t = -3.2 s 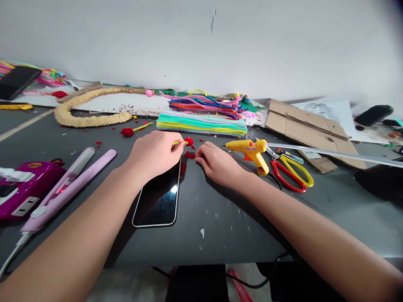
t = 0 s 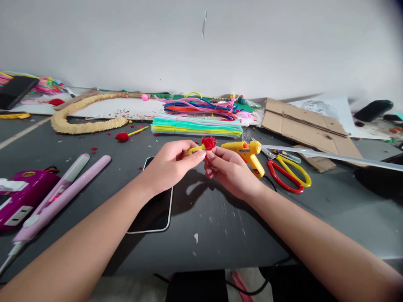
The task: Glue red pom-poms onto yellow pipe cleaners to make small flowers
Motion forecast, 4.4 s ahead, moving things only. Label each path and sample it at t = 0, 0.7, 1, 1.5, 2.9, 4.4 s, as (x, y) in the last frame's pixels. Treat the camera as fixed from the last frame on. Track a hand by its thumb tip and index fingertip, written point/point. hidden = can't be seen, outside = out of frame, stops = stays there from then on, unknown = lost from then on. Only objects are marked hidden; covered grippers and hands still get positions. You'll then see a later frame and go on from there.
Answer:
red flower with yellow pipe cleaner stem: (204, 146) (200, 153) (201, 155) (202, 155) (202, 157) (199, 156)
left hand: (205, 152)/(198, 163) (195, 157)/(192, 163) (196, 159)/(192, 166) (196, 160)/(195, 167) (195, 160)/(193, 169) (191, 159)/(189, 168)
right hand: (207, 152)/(207, 159) (205, 151)/(207, 155) (204, 151)/(206, 156) (206, 150)/(209, 157) (205, 157)/(203, 152) (205, 160)/(200, 155)

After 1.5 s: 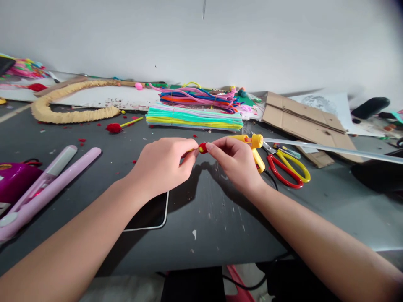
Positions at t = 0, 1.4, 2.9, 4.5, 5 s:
red flower with yellow pipe cleaner stem: (201, 148) (202, 151) (199, 149) hidden (179, 133)
right hand: (206, 143)/(209, 150) (205, 150)/(203, 145) (205, 154)/(199, 148) (207, 151)/(193, 146) (196, 154)/(191, 156)

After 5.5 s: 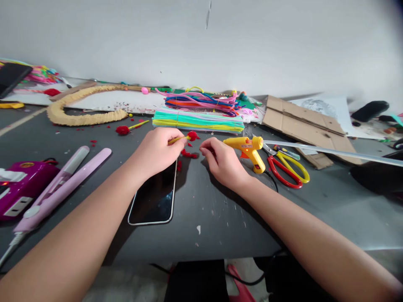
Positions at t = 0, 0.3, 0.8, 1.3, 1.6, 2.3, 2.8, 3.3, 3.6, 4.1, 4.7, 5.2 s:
red flower with yellow pipe cleaner stem: (189, 137) (194, 140) (196, 144) (203, 136) (206, 138) (200, 139) (203, 148) (203, 150) stops
small red fuzzy petal: (195, 155) (200, 152) (205, 147) (207, 148) (208, 145) (206, 147) (207, 149) hidden hidden hidden hidden hidden
left hand: (188, 140)/(183, 151) (194, 142)/(189, 152) (196, 146)/(191, 156) (206, 148)/(200, 154) (209, 146)/(198, 158) (202, 143)/(196, 154) (202, 151)/(198, 161) (203, 152)/(196, 164) (204, 153)/(196, 164) (202, 153)/(194, 163) (200, 155)/(192, 164) (199, 154)/(194, 163)
right hand: (203, 149)/(199, 152) (202, 153)/(197, 151) (205, 148)/(206, 149) (206, 147)/(207, 152) (208, 146)/(206, 152) (211, 144)/(209, 150) (208, 145)/(210, 150) (206, 148)/(210, 152) (207, 147)/(211, 151) (210, 146)/(209, 141) (205, 155)/(202, 148) (205, 155)/(202, 149)

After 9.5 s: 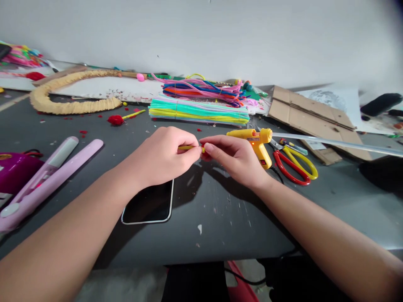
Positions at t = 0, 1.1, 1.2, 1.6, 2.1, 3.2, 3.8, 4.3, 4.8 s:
red flower with yellow pipe cleaner stem: (203, 151) (204, 153) (204, 154) (204, 150) (190, 135) (193, 134) (194, 135) (194, 135) (187, 126)
yellow hot glue gun: (256, 138) (256, 138) (256, 138) (256, 138) (256, 138) (239, 147) (240, 147) (241, 147) (246, 144)
left hand: (199, 151)/(191, 162) (200, 150)/(192, 163) (201, 151)/(192, 163) (199, 148)/(190, 159) (192, 137)/(185, 147) (188, 135)/(183, 147) (190, 137)/(184, 149) (191, 137)/(185, 149) (182, 127)/(177, 139)
right hand: (204, 149)/(198, 145) (206, 149)/(200, 150) (206, 150)/(201, 151) (212, 140)/(200, 141) (232, 187)/(257, 197) (219, 158)/(223, 165) (222, 159)/(228, 169) (222, 159)/(227, 168) (225, 150)/(225, 152)

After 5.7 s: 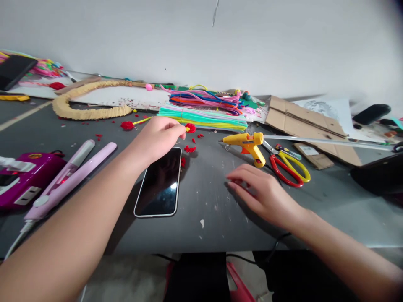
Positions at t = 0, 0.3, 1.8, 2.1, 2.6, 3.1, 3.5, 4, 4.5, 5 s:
red flower with yellow pipe cleaner stem: (188, 129) (186, 128) (189, 129) (190, 130) (196, 132) (201, 134) (203, 136) (204, 133) (207, 132) (195, 129)
small red fuzzy petal: hidden hidden (195, 155) (194, 152) (197, 153) (199, 147) (205, 142) (204, 142) (206, 144) (207, 138)
left hand: (184, 132)/(180, 140) (182, 130)/(180, 139) (188, 130)/(184, 140) (191, 130)/(185, 140) (197, 133)/(193, 142) (203, 139)/(196, 145) (208, 140)/(199, 149) (206, 140)/(199, 147) (207, 143)/(201, 146) (196, 134)/(196, 141)
right hand: (234, 183)/(227, 179) (192, 152)/(188, 152) (198, 159)/(195, 159) (200, 152)/(196, 152) (198, 153)/(197, 152) (203, 149)/(201, 150) (205, 144)/(205, 148) (203, 145)/(204, 147) (208, 142)/(209, 148) (210, 137)/(210, 143)

